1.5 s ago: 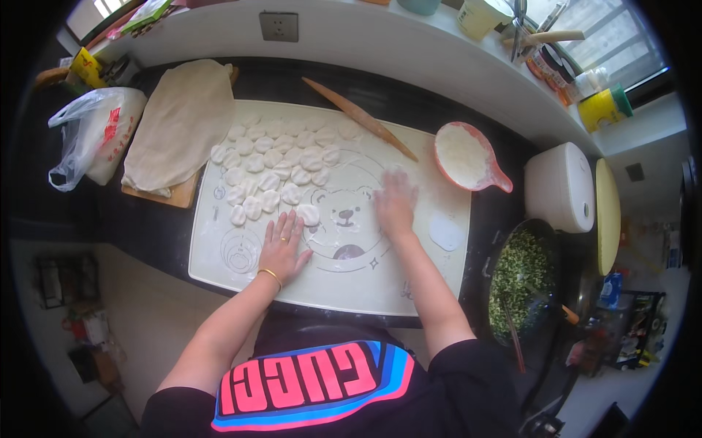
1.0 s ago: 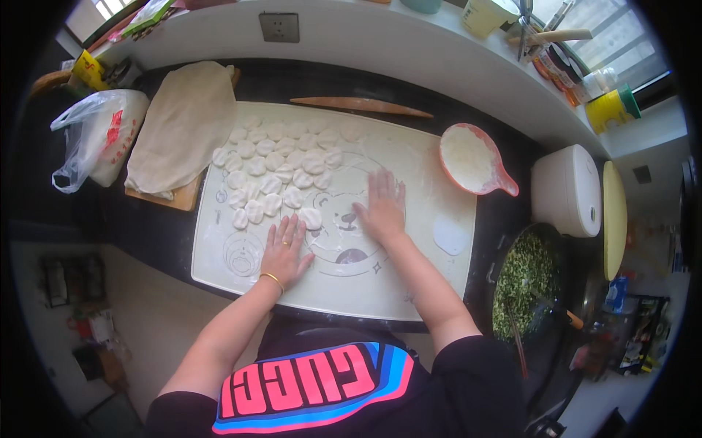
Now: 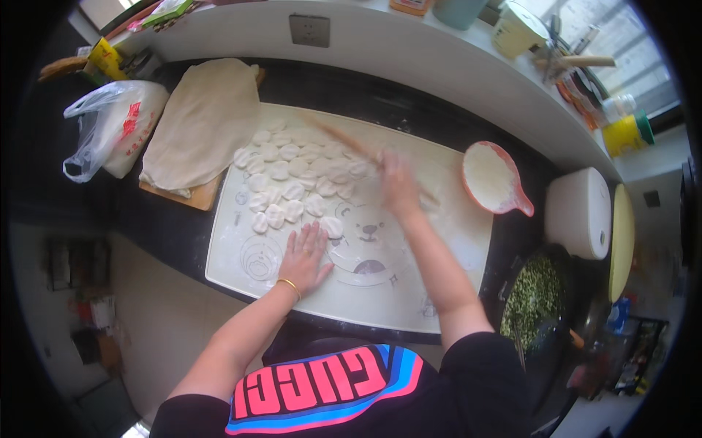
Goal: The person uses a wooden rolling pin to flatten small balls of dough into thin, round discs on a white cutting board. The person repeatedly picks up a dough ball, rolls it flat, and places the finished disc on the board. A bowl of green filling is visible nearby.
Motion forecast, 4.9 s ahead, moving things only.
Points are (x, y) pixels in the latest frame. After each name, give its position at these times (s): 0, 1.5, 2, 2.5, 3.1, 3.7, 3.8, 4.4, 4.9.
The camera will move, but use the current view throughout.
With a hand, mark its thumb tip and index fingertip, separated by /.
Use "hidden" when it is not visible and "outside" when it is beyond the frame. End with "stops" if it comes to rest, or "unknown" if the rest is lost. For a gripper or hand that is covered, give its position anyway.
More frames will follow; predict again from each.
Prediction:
wooden rolling pin: (373, 160) (423, 270) (428, 275) (410, 290) (378, 302) (391, 270) (389, 274) (381, 306) (379, 294)
left hand: (329, 266)/(323, 231) (387, 283)/(397, 247) (405, 282)/(396, 244) (318, 252)/(314, 243) (348, 268)/(349, 236) (365, 209)/(359, 176) (365, 219)/(366, 187) (341, 269)/(345, 248) (338, 251)/(343, 222)
right hand: (383, 169)/(383, 156) (423, 269)/(434, 253) (419, 268)/(426, 251) (408, 281)/(412, 264) (393, 293)/(419, 271) (406, 240)/(441, 224) (401, 250)/(433, 232) (389, 301)/(402, 293) (378, 285)/(406, 263)

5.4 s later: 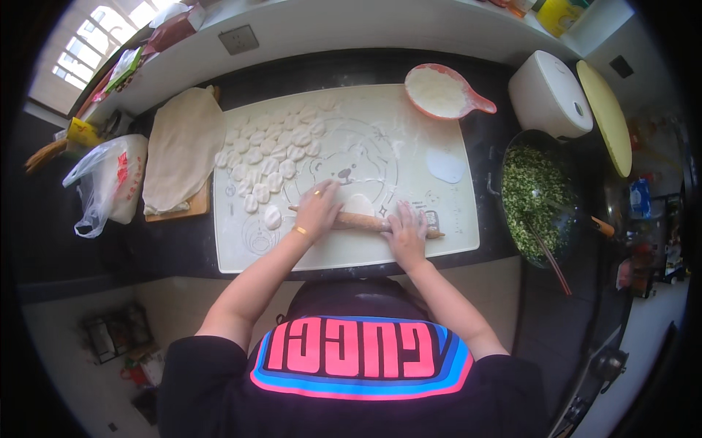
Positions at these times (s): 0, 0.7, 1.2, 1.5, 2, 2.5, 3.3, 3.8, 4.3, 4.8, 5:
wooden rolling pin: (366, 222) (372, 206) (375, 230) (376, 241) (376, 227) (379, 223) (379, 245) (379, 245) (380, 234) (397, 199) (393, 199)
small white dough piece: (358, 206) (358, 220) (358, 220) (358, 219) (358, 227) (358, 227) (372, 213) (378, 126) stops
small white dough piece: (272, 217) (272, 217) (272, 217) (272, 217) (272, 217) (272, 217) (272, 217) (296, 214) (319, 211) (340, 209) (341, 208)
left hand: (339, 209)/(338, 184) (334, 184)/(326, 156) (339, 218)/(337, 188) (366, 216)/(368, 203) (341, 210)/(330, 182) (342, 211)/(333, 182) (370, 203)/(371, 195) (334, 149)/(331, 129) (326, 232)/(316, 198) (359, 237)/(351, 202) (362, 233)/(348, 203)
right hand: (382, 235)/(390, 217) (386, 198)/(406, 173) (388, 238)/(398, 214) (398, 247)/(397, 233) (395, 232)/(404, 213) (395, 219)/(409, 195) (400, 253)/(403, 235) (402, 251)/(404, 235) (411, 243)/(415, 228) (418, 223)/(426, 207) (415, 222)/(423, 207)

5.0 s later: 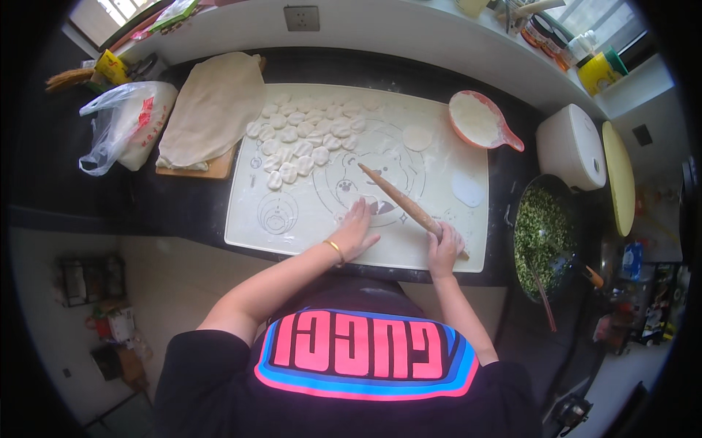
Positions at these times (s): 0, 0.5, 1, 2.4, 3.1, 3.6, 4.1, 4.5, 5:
wooden rolling pin: (412, 209) (395, 217) (372, 220) (369, 238) (367, 222) (369, 253) (375, 222) (372, 220) (372, 239)
small white dough piece: (367, 206) (364, 228) (361, 224) (361, 224) (361, 224) (362, 231) (359, 226) stops
left hand: (376, 234)/(369, 203) (361, 252)/(355, 215) (340, 200)/(330, 167) (332, 229)/(329, 194) (331, 214)/(324, 182) (367, 226)/(367, 203) (345, 198)/(338, 167) (338, 205)/(330, 173) (360, 225)/(362, 200)
right hand: (428, 235)/(438, 223) (409, 239)/(418, 225) (386, 217)/(408, 190) (375, 262)/(390, 229) (385, 227)/(400, 200) (396, 263)/(398, 248) (396, 222)/(413, 199) (384, 228)/(405, 199) (388, 249)/(392, 235)

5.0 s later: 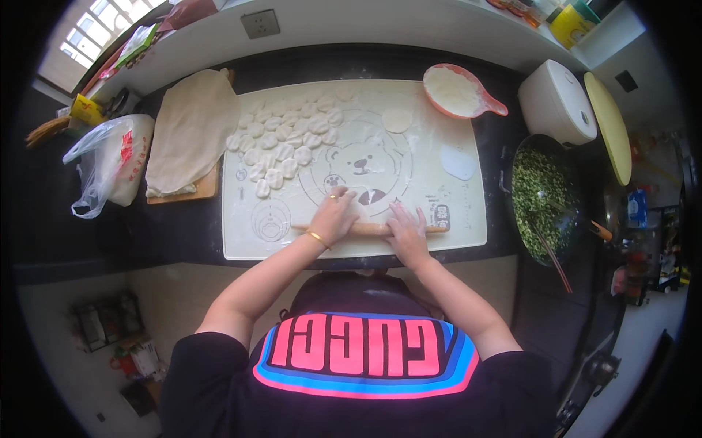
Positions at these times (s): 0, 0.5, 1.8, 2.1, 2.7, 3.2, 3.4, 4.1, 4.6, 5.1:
wooden rolling pin: (370, 229) (381, 241) (377, 237) (376, 221) (385, 238) (393, 230) (392, 232) (392, 231) (394, 229) (389, 225)
small white dough piece: (355, 214) (356, 216) (361, 216) (359, 221) (361, 220) (363, 196) (368, 145) (369, 110) stops
small white dough piece: (330, 137) (330, 137) (330, 137) (330, 137) (330, 137) (330, 137) (337, 141) (364, 157) (360, 178) (356, 205)
left hand: (355, 217)/(352, 192) (358, 221)/(361, 212) (360, 215)/(361, 195) (339, 210)/(330, 182) (355, 222)/(349, 194) (363, 186)/(359, 183) (364, 137)/(363, 136) (356, 194)/(363, 164) (363, 215)/(377, 185) (359, 229)/(355, 191)
right hand: (388, 236)/(389, 222) (400, 245)/(402, 233) (396, 246)/(394, 234) (392, 226)/(395, 208) (402, 243)/(398, 228) (414, 237)/(411, 220) (412, 238)/(410, 221) (413, 238)/(411, 221) (414, 236)/(414, 219) (409, 232)/(405, 215)

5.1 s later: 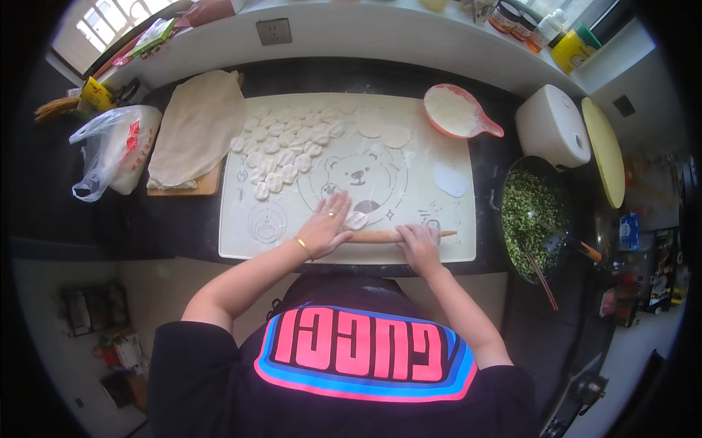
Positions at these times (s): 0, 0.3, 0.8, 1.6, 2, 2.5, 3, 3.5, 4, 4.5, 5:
wooden rolling pin: (381, 237) (361, 219) (359, 216) (359, 221) (364, 223) (373, 246) (366, 222) (367, 242) (367, 241) (368, 252) (364, 252)
small white dough piece: (355, 220) (355, 220) (355, 220) (355, 220) (355, 220) (355, 226) (353, 224) (353, 224) (353, 224) (358, 231) (384, 179)
left hand: (351, 238)/(350, 201) (329, 209)/(314, 179) (325, 199)/(310, 170) (318, 209)/(303, 182) (326, 207)/(314, 180) (344, 221)/(341, 209) (330, 196)/(326, 168) (317, 227)/(324, 199) (330, 233)/(332, 203) (359, 225)/(355, 215) (381, 173)/(381, 166)
right hand: (399, 245)/(397, 228) (384, 222)/(387, 197) (384, 222)/(396, 189) (384, 235)/(392, 203) (392, 231)/(399, 207) (404, 255)/(405, 241) (395, 230)/(410, 207) (379, 265)/(389, 240) (396, 256)/(398, 241) (395, 261)/(396, 250) (393, 261)/(394, 250)

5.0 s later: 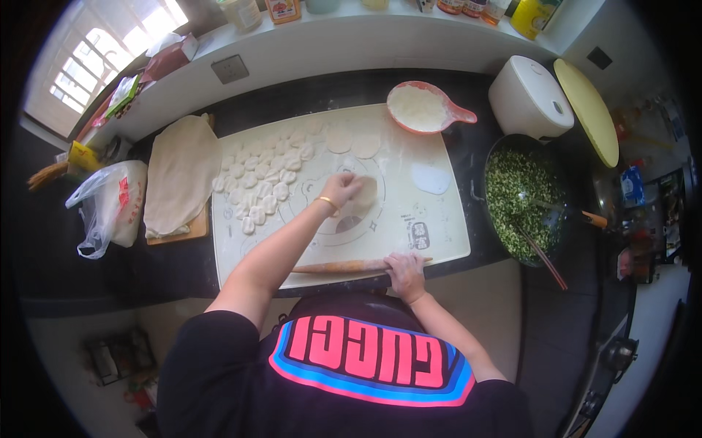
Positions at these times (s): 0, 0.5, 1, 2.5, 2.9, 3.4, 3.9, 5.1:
wooden rolling pin: (358, 266) (357, 265) (366, 255) (367, 248) (358, 234) (357, 228) (362, 236) (366, 251)
small white dough piece: (363, 192) (364, 171) stops
small white dough piece: (281, 192) (285, 193) (335, 231) (341, 228) (347, 237) stops
left hand: (361, 185)/(361, 178) (307, 218)/(299, 190) (341, 259)/(343, 230) (346, 229)/(346, 221) (318, 224)/(303, 198) (317, 223)/(300, 198) (324, 228)/(312, 199) (320, 253)/(314, 225)
right hand: (388, 270)/(386, 259) (391, 269)/(389, 259) (398, 254)/(394, 245) (386, 252)/(385, 237) (375, 230)/(379, 206) (373, 224)/(379, 193) (386, 239)/(395, 210) (383, 261)/(388, 241)

